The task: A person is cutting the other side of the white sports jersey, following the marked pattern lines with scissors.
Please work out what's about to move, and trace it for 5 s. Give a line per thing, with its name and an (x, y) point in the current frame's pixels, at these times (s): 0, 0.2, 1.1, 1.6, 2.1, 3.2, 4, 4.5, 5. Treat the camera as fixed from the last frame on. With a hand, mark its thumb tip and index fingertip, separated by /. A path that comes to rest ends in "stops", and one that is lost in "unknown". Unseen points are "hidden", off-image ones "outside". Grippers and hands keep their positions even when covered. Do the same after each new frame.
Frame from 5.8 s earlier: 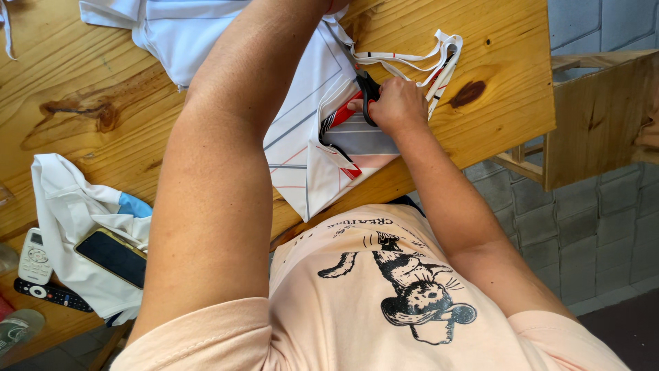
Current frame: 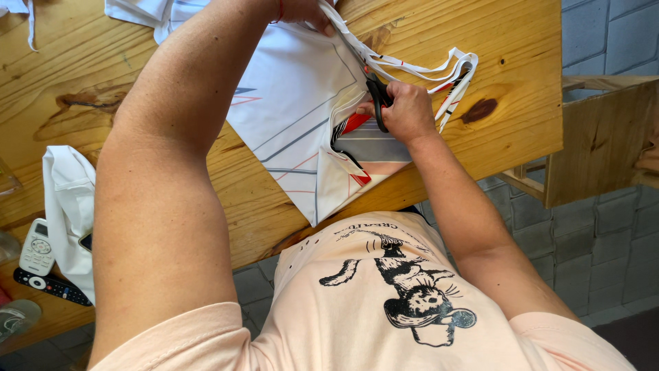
black and red scissors: (370, 75) (368, 73) (372, 73) (369, 73) (368, 74) (359, 74) (359, 72) (354, 66) (360, 71)
right hand: (354, 109)/(377, 102) (354, 108)/(384, 103) (377, 102)/(387, 101) (381, 105)/(385, 102) (358, 108)/(393, 102) (347, 114)/(381, 103) (346, 111)/(381, 102) (346, 107)/(379, 93) (352, 106)/(383, 98)

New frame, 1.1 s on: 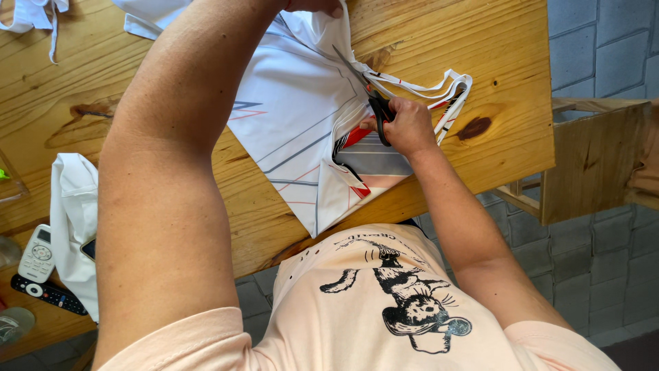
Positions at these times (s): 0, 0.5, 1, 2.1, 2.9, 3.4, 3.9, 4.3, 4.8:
black and red scissors: (372, 93) (369, 92) (368, 93) (360, 93) (359, 91) (355, 86) (361, 90) stops
right hand: (377, 120)/(386, 119) (380, 123)/(384, 119) (358, 125)/(392, 120) (348, 130)/(380, 120) (346, 127)/(380, 119) (347, 123)/(379, 112) stops

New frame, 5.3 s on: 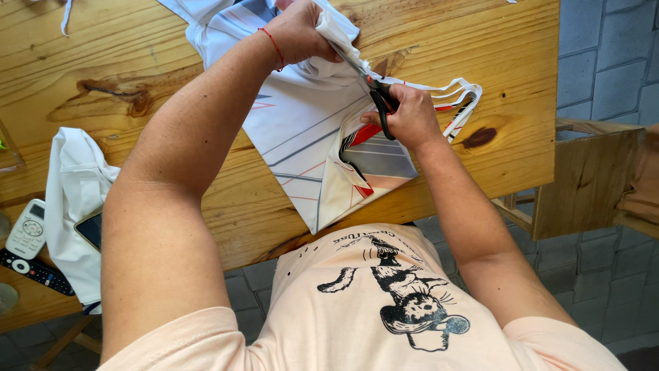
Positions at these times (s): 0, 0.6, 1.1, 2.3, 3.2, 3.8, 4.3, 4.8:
left hand: (343, 63)/(350, 42) (335, 49)/(337, 35) (338, 54)/(341, 38) (339, 52)/(342, 41) (342, 57)/(334, 50) (345, 61)/(336, 54) (344, 47)/(342, 41) (348, 49)/(346, 43)
right hand: (359, 118)/(388, 111) (365, 118)/(399, 117) (358, 116)/(388, 107) (356, 116)/(380, 104) (355, 117)/(389, 115) (354, 114)/(389, 113) (353, 114)/(387, 113) (348, 109)/(381, 108)

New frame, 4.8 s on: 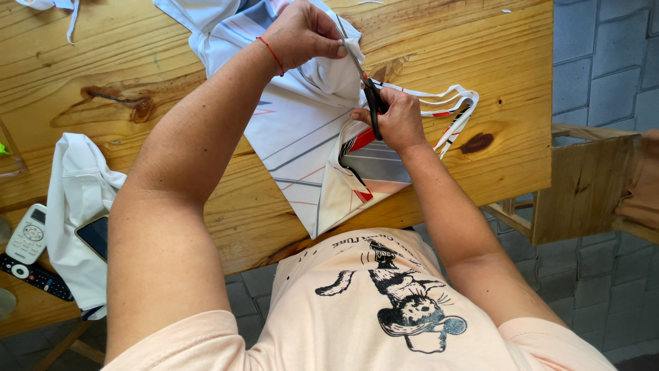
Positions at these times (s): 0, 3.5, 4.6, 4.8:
black and red scissors: (367, 81) hidden (475, 64) (472, 63)
white patterned sports jersey: (305, 112) (304, 113) (325, 156) (325, 160)
thin white fabric strip: (460, 101) hidden (460, 123) (460, 123)
left hand: (347, 56)/(345, 50) (339, 157)/(306, 130) (355, 207)/(347, 197) (353, 200)/(349, 197)

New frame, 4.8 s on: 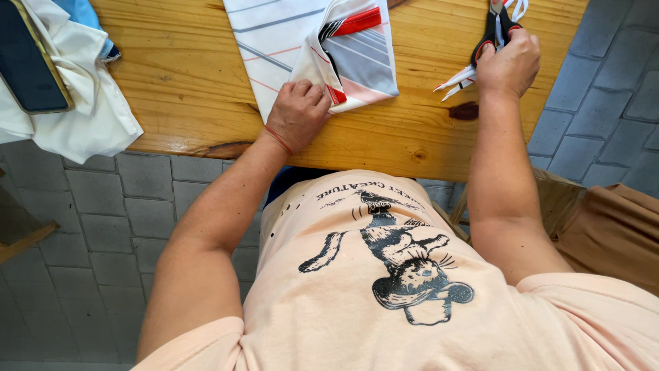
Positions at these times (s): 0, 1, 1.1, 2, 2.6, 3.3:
white patterned sports jersey: (314, 43) outside outside (316, 45) (318, 55) outside
left hand: (328, 106)/(324, 100) (262, 61)/(263, 64) (258, 60)/(258, 63) (268, 59)/(271, 65) (277, 87)/(281, 91) outside
right hand: (490, 45)/(509, 33) (367, 25)/(366, 8) (365, 17)/(367, 7) (362, 50)/(364, 44) (374, 70)/(376, 71) outside

